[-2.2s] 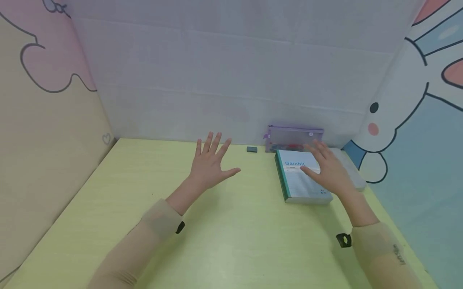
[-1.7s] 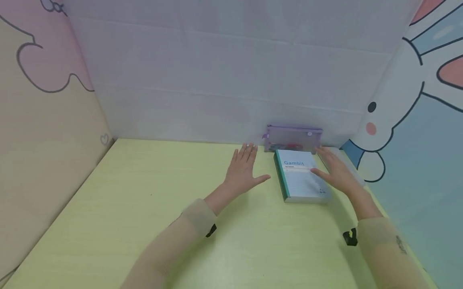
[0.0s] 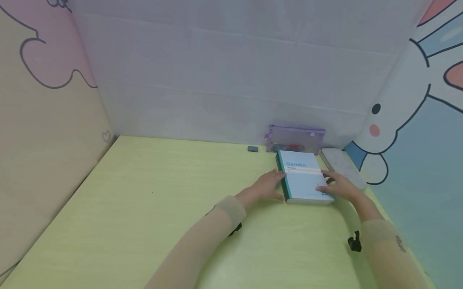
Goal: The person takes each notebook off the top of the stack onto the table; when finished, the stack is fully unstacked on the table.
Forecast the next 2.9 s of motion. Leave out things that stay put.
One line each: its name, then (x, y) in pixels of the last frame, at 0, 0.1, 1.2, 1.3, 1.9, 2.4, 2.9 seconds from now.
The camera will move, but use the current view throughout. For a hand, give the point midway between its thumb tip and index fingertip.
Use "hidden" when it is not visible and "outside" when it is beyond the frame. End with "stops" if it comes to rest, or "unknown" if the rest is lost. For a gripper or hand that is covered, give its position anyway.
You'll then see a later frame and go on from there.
blue Gambit notebook: (304, 174) (304, 175) (298, 176) (299, 174) (298, 172) (286, 162) (270, 158)
left hand: (284, 186) (283, 186) (281, 181) (282, 181) (279, 178) (266, 165) (248, 156)
right hand: (318, 180) (318, 180) (312, 181) (312, 181) (310, 175) (303, 165) (287, 162)

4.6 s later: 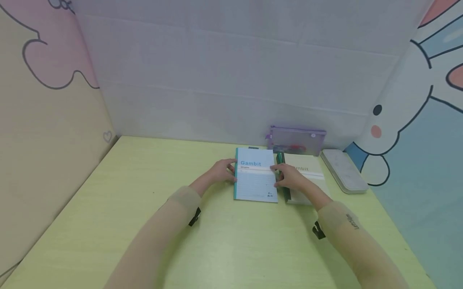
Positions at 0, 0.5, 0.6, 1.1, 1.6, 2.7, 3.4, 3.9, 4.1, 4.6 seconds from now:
beige Gambit notebook: (305, 177) (305, 177) (305, 177) (305, 177) (305, 177) (308, 178) (306, 178) (302, 173) (298, 169) (289, 162)
left hand: (236, 169) (235, 173) (236, 173) (241, 167) (258, 169) (289, 183) (289, 185) (282, 183) (278, 179) (268, 169)
right hand: (271, 176) (270, 179) (269, 180) (275, 174) (300, 166) (317, 176) (318, 171) (316, 166) (313, 163) (306, 158)

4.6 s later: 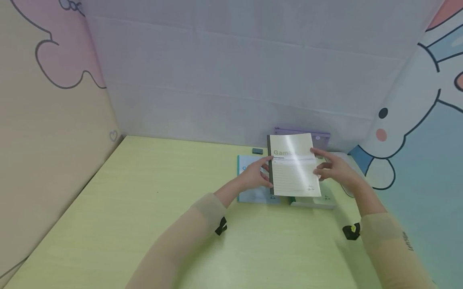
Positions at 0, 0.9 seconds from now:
beige Gambit notebook: (293, 165) (264, 153)
left hand: (272, 170) (240, 154)
right hand: (310, 160) (285, 154)

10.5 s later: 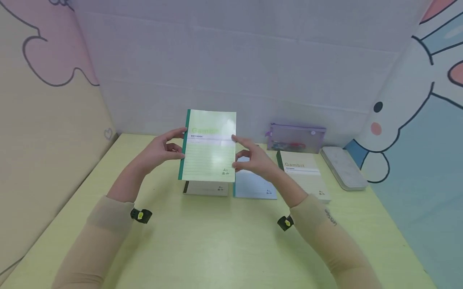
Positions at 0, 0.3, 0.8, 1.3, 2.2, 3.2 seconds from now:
green Gambit notebook: (209, 144) (196, 147) (180, 153) (173, 161) (167, 165) (165, 167)
left hand: (184, 142) (171, 144) (158, 149) (152, 156) (146, 162) (158, 152)
right hand: (231, 150) (216, 152) (200, 157) (190, 167) (183, 173) (197, 162)

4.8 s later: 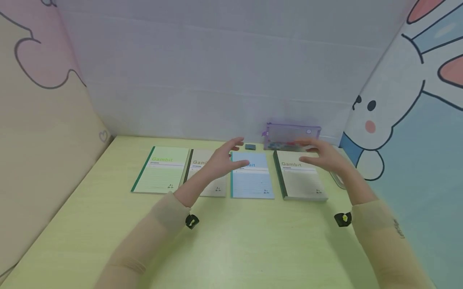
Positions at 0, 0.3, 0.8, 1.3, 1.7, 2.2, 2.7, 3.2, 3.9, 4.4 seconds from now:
beige Gambit notebook: (300, 174) (300, 174) (300, 174) (300, 174) (300, 174) (303, 174) (302, 166) (295, 160) (286, 150) (270, 145)
left hand: (245, 150) (260, 159) (277, 174) (282, 181) (283, 181) (285, 181) (283, 174) (276, 165) (261, 148) (244, 142)
right hand: (295, 150) (306, 157) (313, 168) (311, 173) (310, 174) (314, 171) (315, 163) (311, 157) (302, 147) (288, 143)

